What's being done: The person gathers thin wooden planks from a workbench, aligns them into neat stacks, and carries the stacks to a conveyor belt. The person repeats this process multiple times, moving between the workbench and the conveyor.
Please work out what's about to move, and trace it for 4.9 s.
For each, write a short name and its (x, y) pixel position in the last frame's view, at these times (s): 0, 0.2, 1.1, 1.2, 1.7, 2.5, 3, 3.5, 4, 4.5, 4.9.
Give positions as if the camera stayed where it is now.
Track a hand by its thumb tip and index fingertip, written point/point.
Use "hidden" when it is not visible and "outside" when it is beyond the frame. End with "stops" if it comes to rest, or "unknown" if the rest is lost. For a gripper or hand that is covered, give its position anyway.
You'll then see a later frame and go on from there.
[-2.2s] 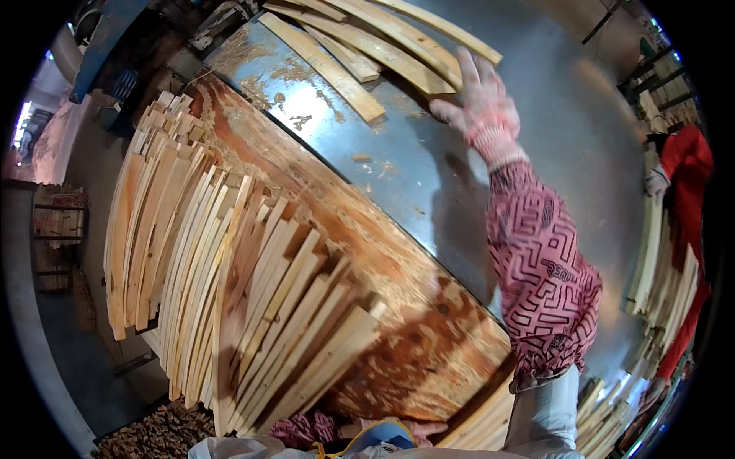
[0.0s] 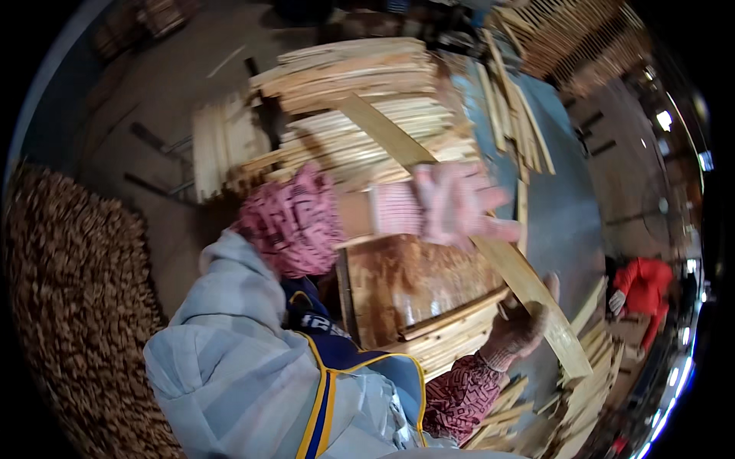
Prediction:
narrow bundle of wooden planks: (448, 339) (448, 339) (448, 339) (448, 339) (448, 339) (450, 348) (425, 358) (413, 360) (421, 361) (424, 360) (430, 358)
flat yellowish plank: (477, 229) (354, 101) hidden hidden hidden hidden hidden hidden hidden hidden hidden
long tan plank: (523, 212) (523, 212) (523, 212) (523, 212) (528, 243) (461, 387) (436, 397) hidden hidden hidden hidden
thin pale plank: hidden hidden hidden hidden hidden hidden hidden hidden (426, 394) (427, 392) (457, 350)
left hand: (459, 271)/(477, 255) (276, 166)/(270, 136) (249, 157)/(254, 148) (246, 150)/(248, 141) (303, 172)/(315, 166) (464, 312)/(470, 285) (454, 326)/(454, 313) (451, 328)/(455, 306) (428, 331)/(437, 312) (425, 339)/(439, 320) (439, 338)/(467, 330)
right hand: (549, 304)/(546, 273) (446, 243)/(458, 211) (435, 232)/(445, 233) (448, 248)/(459, 249) (518, 293)/(529, 292) (475, 380)/(465, 385) (461, 365)/(453, 381) (448, 374)/(450, 390) (329, 390)/(327, 384) (415, 405)/(407, 396) (403, 397)/(416, 384)

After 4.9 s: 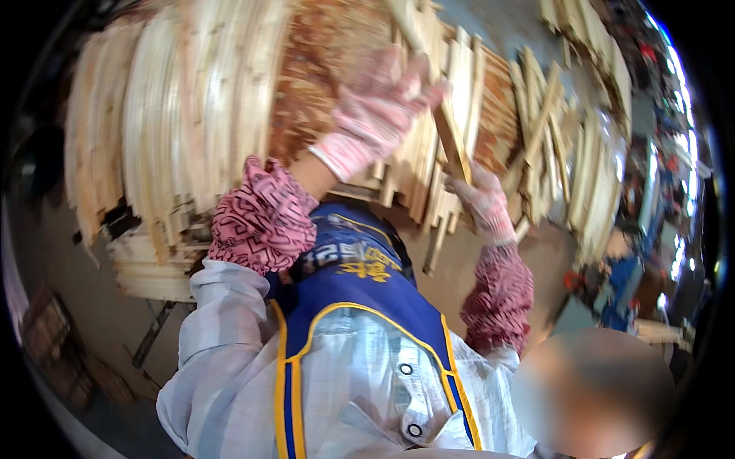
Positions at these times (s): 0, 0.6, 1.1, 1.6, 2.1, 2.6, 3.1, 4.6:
narrow bundle of wooden planks: (425, 132) (432, 107) (421, 115) (430, 101) (575, 16) (509, 84) (424, 143) (418, 152)
thin pale plank: (434, 92) (304, 70) (273, 83) hidden hidden hidden hidden hidden
left hand: (406, 108)/(414, 72) (296, 117)/(284, 99) (360, 89)/(339, 64) (417, 101)/(403, 82) unknown
right hand: (456, 183)/(449, 158) (454, 141)/(460, 128) (467, 122)/(472, 132) (456, 128)/(464, 137) unknown

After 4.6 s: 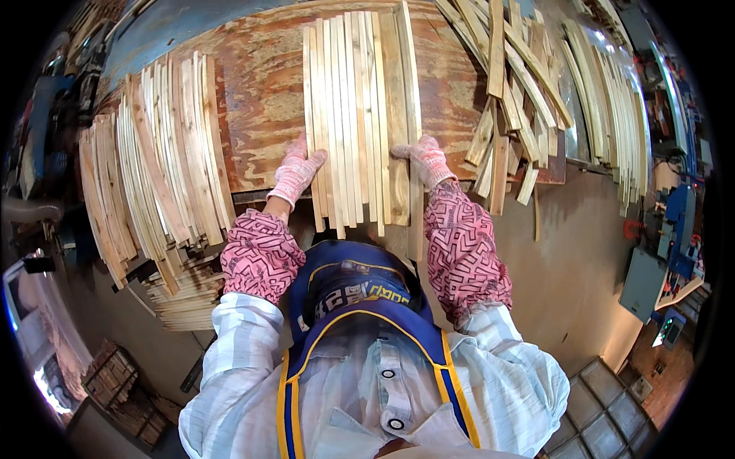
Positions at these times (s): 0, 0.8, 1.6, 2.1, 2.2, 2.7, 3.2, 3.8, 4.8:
narrow bundle of wooden planks: (358, 120) (353, 122) (356, 124) (356, 124) (356, 124) (356, 124) (356, 124) (357, 118) (604, 155)
reddish wooden plank: (149, 161) (149, 161) (150, 315) (170, 286) (168, 280) hidden hidden hidden hidden
left hand: (323, 152)/(307, 129) (212, 147)/(191, 142) (203, 323)/(199, 320) (191, 278)/(198, 281) (185, 270)/(193, 275) (193, 270)/(189, 272) (295, 270)/(296, 260) (337, 189)/(317, 159) (544, 250)/(525, 182)
right hand: (392, 149)/(416, 146) (407, 144)/(422, 132) (432, 115)/(439, 108) (419, 115)/(442, 93) (419, 117)/(441, 96) (442, 169)/(469, 148) (443, 173)/(451, 165) (387, 187)/(398, 160) (569, 246)/(581, 194)

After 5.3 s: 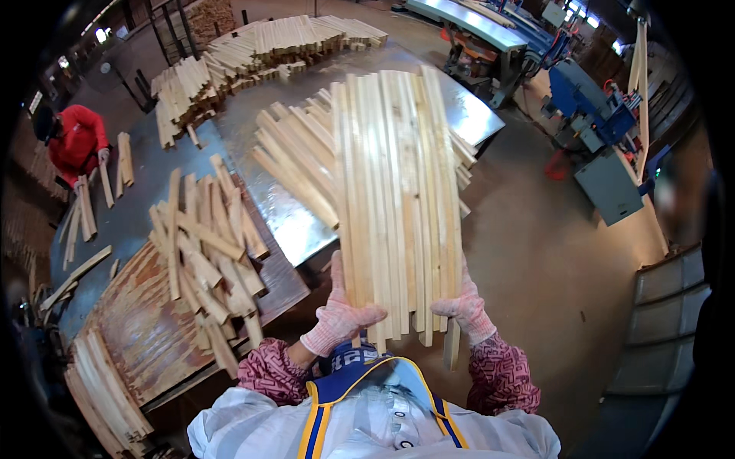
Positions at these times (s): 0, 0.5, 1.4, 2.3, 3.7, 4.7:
narrow bundle of wooden planks: (396, 201) (528, 125) (557, 78) (516, 32) (501, 29) (526, 26)
left hand: (381, 315)/(340, 257) (507, 212)/(469, 173) (556, 119)/(531, 103) (516, 53)/(499, 46) (493, 37)/(485, 40) (528, 118)/(521, 126)
right hand: (432, 312)/(448, 249) (542, 217)/(543, 192) (567, 128)/(565, 116) (523, 59)/(517, 56) (506, 38)/(501, 41) (513, 69)/(503, 66)

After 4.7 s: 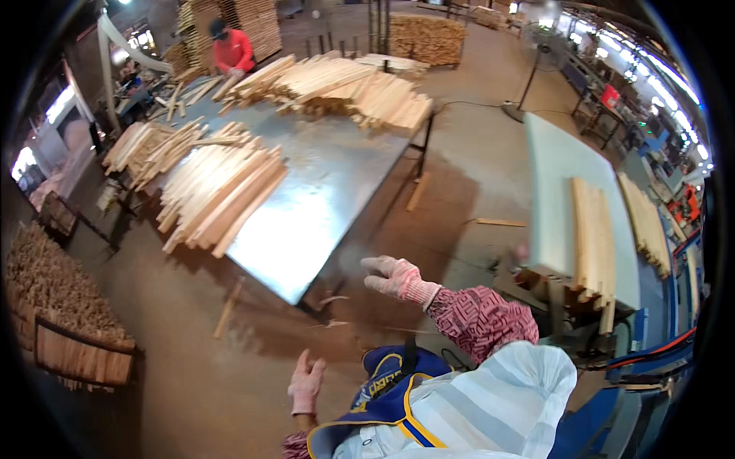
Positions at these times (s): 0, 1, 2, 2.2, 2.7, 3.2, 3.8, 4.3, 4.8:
wide bundle of pale planks: (129, 147) (129, 147) (129, 147) (129, 147) (129, 147) (135, 146) (138, 148) (143, 152) (143, 153)
broad pale plank: hidden hidden hidden hidden (129, 145) (129, 145) (133, 142) (134, 147) (105, 167)
left hand: (322, 360)/(306, 349) (150, 372)/(149, 369) (106, 271)/(107, 271) (100, 212)/(103, 213) (115, 181)/(121, 184) (128, 156)/(130, 155) (131, 155)/(134, 153) (132, 155)/(133, 156) (109, 178)/(105, 179)
right hand: (371, 281)/(368, 262) (130, 318)/(136, 314) (110, 219)/(115, 218) (118, 200)/(124, 199) (138, 166)/(143, 165) (147, 159)/(151, 161) stops

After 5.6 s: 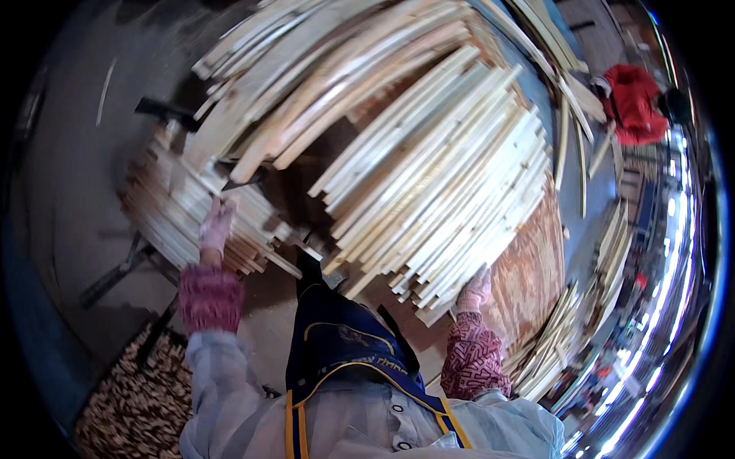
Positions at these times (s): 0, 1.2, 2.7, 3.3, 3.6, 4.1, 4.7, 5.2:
wide bundle of pale planks: (436, 184) (469, 237) (462, 234) (435, 263) (438, 267) (485, 302) (481, 439) outside
left hand: (225, 212)/(231, 200) (401, 236)/(396, 193) (390, 200)/(375, 189) (343, 226)/(348, 236) (348, 230)/(355, 240) (446, 254)/(444, 261) (511, 411)/(504, 413) (487, 454)/(481, 454)
right hand: (486, 265)/(485, 264) (464, 322)/(468, 315) (470, 302)/(470, 301) (446, 330)/(437, 321) (444, 330)/(439, 321) (446, 361)/(450, 353) (431, 456)/(434, 447) outside

